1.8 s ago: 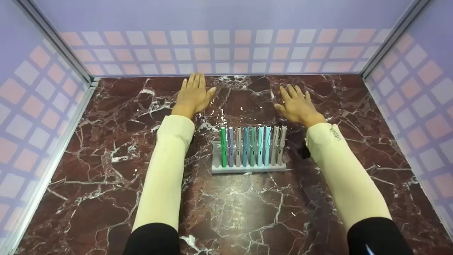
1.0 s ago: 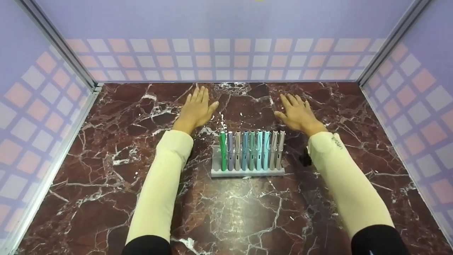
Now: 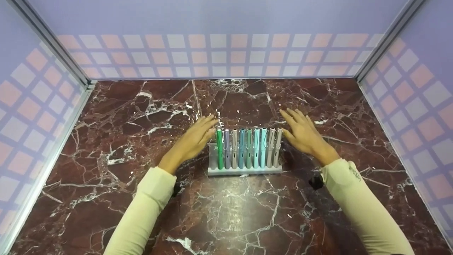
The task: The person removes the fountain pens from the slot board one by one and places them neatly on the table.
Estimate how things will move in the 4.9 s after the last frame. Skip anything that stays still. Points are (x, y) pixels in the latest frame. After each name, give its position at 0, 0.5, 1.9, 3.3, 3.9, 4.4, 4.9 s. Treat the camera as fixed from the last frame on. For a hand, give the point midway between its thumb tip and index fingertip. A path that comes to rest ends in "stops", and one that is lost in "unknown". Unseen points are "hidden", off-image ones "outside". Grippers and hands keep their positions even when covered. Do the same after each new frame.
pale beige fountain pen: (277, 147) (277, 147) (277, 147) (283, 149) (277, 160) (247, 182) (220, 198)
left hand: (214, 122) (212, 131) (211, 141) stops
right hand: (278, 117) (281, 126) (276, 154) (278, 155) (270, 161) (243, 182) (218, 195)

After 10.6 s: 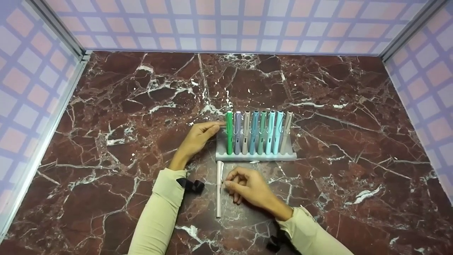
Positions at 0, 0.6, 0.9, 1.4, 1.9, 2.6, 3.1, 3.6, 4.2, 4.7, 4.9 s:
right hand: (223, 180) (259, 156) (275, 148) (290, 138) (286, 135) (283, 136) (282, 136) (284, 136) (285, 135) (288, 138) (286, 139)

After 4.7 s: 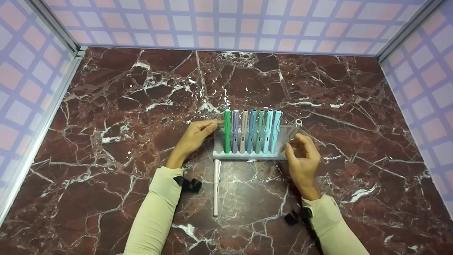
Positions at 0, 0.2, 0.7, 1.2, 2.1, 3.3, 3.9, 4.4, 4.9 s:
grey-beige fountain pen: (291, 137) (289, 138) (287, 138) (273, 152) (263, 159) (256, 162) (250, 167) (249, 168) (242, 173)
right hand: (286, 137) (284, 138) (281, 140) (268, 150) (262, 154) (254, 159) (249, 163) (247, 165) (241, 170)

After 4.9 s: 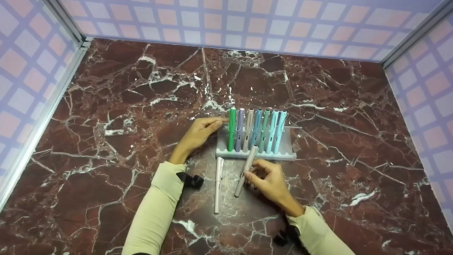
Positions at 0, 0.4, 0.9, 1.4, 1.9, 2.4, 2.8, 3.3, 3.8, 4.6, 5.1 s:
grey-beige fountain pen: (246, 171) (245, 172) (241, 175) (239, 176) (236, 178) (232, 184) (230, 186) (228, 186) (227, 185) stops
right hand: (244, 168) (243, 170) (239, 172) (237, 173) (234, 174) (230, 180) (229, 182) (227, 182) (227, 181) (225, 179) (226, 177)

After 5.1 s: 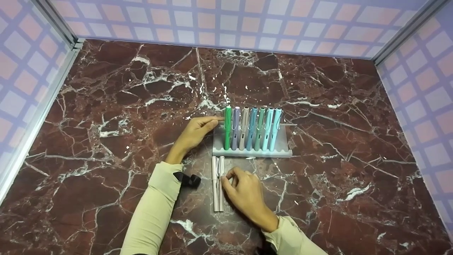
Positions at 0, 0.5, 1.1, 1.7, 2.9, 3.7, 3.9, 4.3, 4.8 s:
right hand: (223, 175) (230, 166) (268, 140) (282, 129) (275, 129) stops

